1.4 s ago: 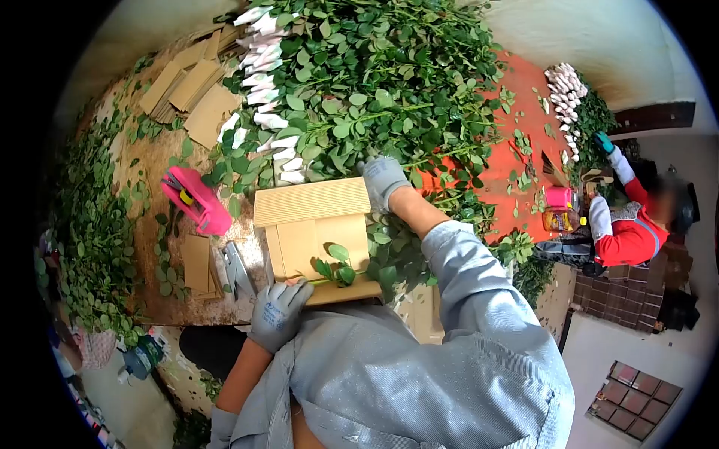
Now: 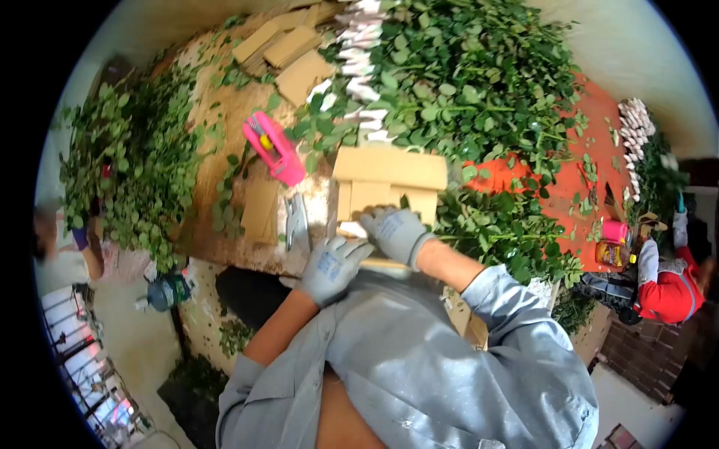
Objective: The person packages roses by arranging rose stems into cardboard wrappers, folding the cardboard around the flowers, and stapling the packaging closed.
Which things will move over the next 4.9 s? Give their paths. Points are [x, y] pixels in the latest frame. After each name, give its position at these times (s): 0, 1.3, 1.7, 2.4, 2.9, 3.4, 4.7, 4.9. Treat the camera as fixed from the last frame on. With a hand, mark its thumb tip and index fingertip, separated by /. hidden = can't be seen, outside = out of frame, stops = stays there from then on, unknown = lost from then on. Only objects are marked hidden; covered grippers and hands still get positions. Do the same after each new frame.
pink rose with leafy stem: [440, 232] [432, 238] [386, 232] stops
pink rose with leafy stem: hidden hidden [427, 114] [449, 87] [427, 217] [411, 218] [405, 220] [405, 222]
white bud sleeve: [352, 229] [327, 209] stops
white bud sleeve: hidden hidden hidden [348, 73] [351, 213] [349, 210] [316, 209] [311, 209]
left hand: [357, 267]/[369, 248] [348, 267]/[365, 244] [349, 255]/[363, 243] [348, 257]/[363, 244] [346, 262]/[361, 244] [349, 269]/[363, 245] [294, 226]/[289, 208] [350, 269]/[365, 237]
right hand: [374, 238]/[361, 217] [376, 235]/[362, 220] [412, 100]/[408, 90] [452, 97]/[436, 72] [414, 220]/[413, 209] [379, 214]/[372, 204] stops

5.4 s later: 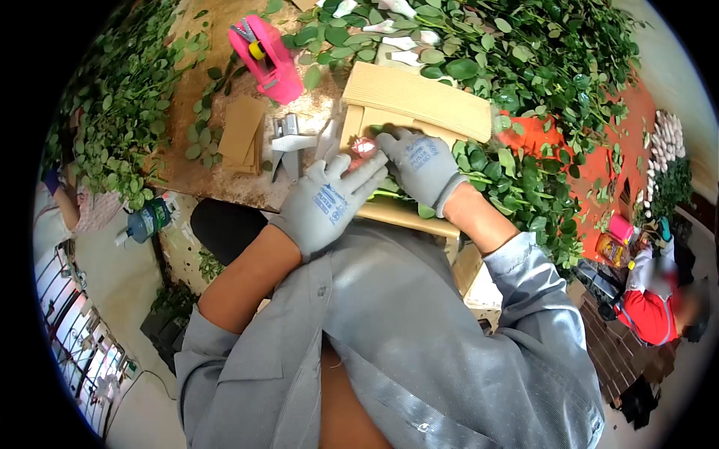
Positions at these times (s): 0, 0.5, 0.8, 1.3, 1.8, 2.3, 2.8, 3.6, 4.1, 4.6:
pink rose with leafy stem: hidden hidden [476, 36] [533, 34] outside [527, 36] [391, 95] [646, 38] [458, 151] [442, 145]
white bud sleeve: hidden hidden [393, 8] [401, 13] outside [363, 19] [216, 198] hidden [372, 123] [367, 121]
left hand: [354, 196]/[378, 174] [354, 194]/[371, 174] [354, 200]/[377, 171] [359, 192]/[372, 173] [351, 195]/[372, 172] [349, 199]/[370, 172] [345, 196]/[369, 171] [344, 204]/[373, 171] stops
right hand: [395, 162]/[385, 144] [464, 30]/[463, 21] [458, 41]/[455, 34] [620, 4]/outside unknown

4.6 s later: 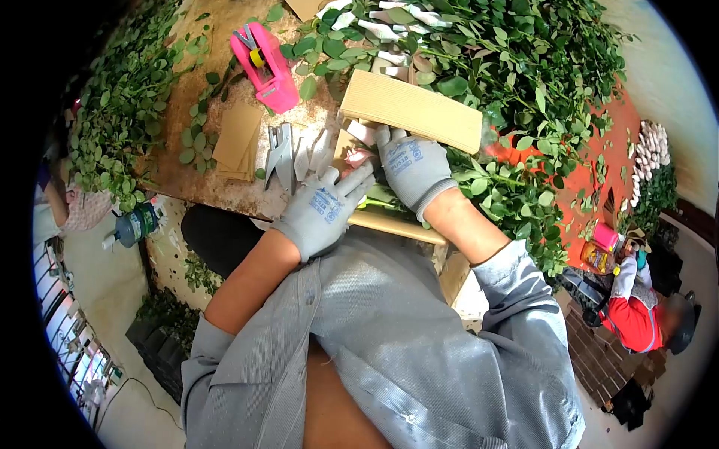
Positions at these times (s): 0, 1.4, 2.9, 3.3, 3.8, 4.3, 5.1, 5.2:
pink rose with leafy stem: hidden hidden [589, 50] [497, 98] [506, 87] hidden hidden hidden
pink rose with leafy stem: hidden hidden hidden hidden hidden [493, 54] [446, 155] [451, 153]
white bud sleeve: [362, 132] hidden [310, 117] stops
white bud sleeve: hidden hidden hidden hidden hidden hidden [339, 147] [358, 132]
left hand: [340, 217]/[365, 179] [326, 163]/[326, 151] [349, 195]/[373, 163] [348, 197]/[372, 163] [348, 198]/[371, 162] [354, 191]/[369, 163] [346, 200]/[364, 169] [350, 195]/[371, 162]
right hand: [390, 152]/[390, 133] [392, 152]/[380, 132] [604, 79]/[602, 54] [510, 114]/[505, 105] [527, 107]/[524, 99] [492, 53]/[494, 47] [463, 163]/[459, 151] [458, 166]/[452, 153]

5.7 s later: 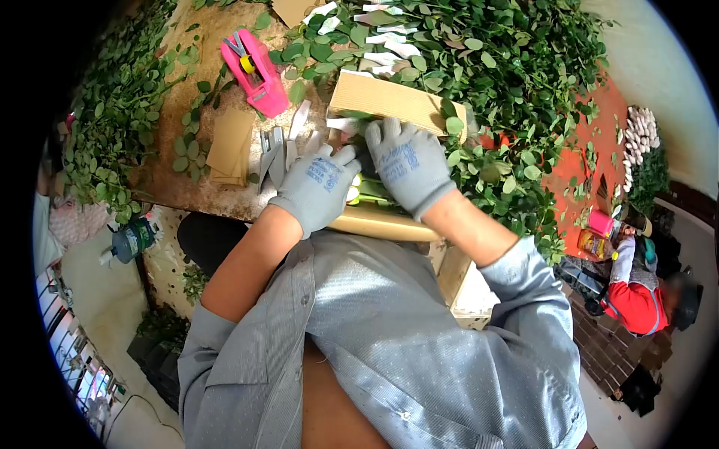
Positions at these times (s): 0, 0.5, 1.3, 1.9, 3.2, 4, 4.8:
pink rose with leafy stem: [433, 143] [432, 145] [430, 146] [426, 144] [423, 144] [419, 143] [412, 139]
white bud sleeve: [343, 125] [345, 126] [354, 129] hidden [310, 146] stops
left hand: [344, 188]/[355, 167] [345, 187]/[360, 161] [329, 142]/[333, 134] [346, 191]/[363, 165] [343, 193]/[359, 166] [349, 190]/[359, 166] [282, 196]/[286, 172]
right hand: [380, 146]/[383, 133] [381, 143]/[385, 134] [386, 146]/[384, 132] [382, 140]/[376, 123] [379, 141]/[372, 121] [377, 143]/[369, 123] [388, 154]/[375, 124]

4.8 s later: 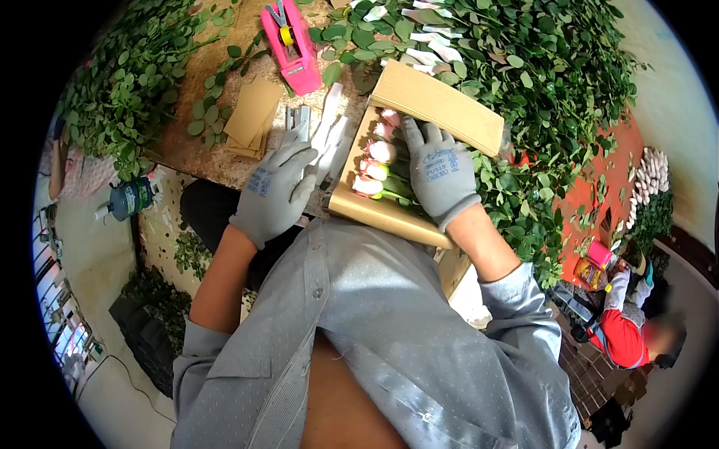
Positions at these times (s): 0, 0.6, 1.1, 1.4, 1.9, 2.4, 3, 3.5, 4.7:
corrugated cardboard wrapper: [421, 135] [421, 135] [421, 135] [421, 135] [421, 135] [421, 135] [421, 135] [404, 192] [416, 151]
left hand: [307, 178]/[314, 153] [316, 203]/[324, 181] [322, 207]/[337, 184] [322, 205]/[339, 182] [314, 184]/[340, 162] [320, 166]/[335, 150] [321, 220]/[328, 191] [312, 235]/[314, 174] [376, 185]/[376, 180]
right hand: [420, 154]/[412, 122] [402, 187]/[403, 172] [400, 176]/[393, 161] [403, 175]/[395, 160] [399, 178]/[401, 166] [397, 175]/[401, 170] [396, 178]/[399, 166] [376, 242]/[394, 207] [396, 157]/[400, 133]

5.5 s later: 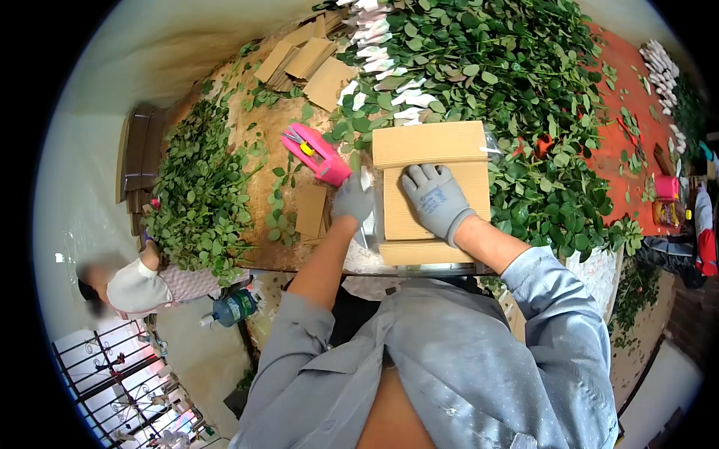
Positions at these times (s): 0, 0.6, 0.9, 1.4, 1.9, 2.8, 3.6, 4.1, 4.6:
corrugated cardboard wrapper: [433, 193] [433, 193] [432, 193] [432, 192] [432, 193] [433, 184] [432, 193] [431, 187] [433, 177]
small cardboard sheet: [311, 210] [311, 210] [311, 210] [311, 210] [311, 210] [311, 210] [311, 203] [406, 196] [417, 196]
left hand: [369, 185]/[358, 175] [389, 225]/[381, 214] [384, 227]/[377, 217] [371, 227]/[366, 222] [323, 316]/[317, 311] [414, 252]/[409, 234] [322, 224]/[292, 208] [389, 211]/[388, 210] [400, 211]/[399, 209]
right hand: [416, 198]/[408, 181] [416, 197]/[407, 179] [417, 198]/[408, 180] [416, 200]/[410, 184] [414, 199]/[409, 183] [416, 204]/[408, 182] [418, 195]/[406, 174] [418, 200]/[407, 178] [415, 193]/[436, 205]

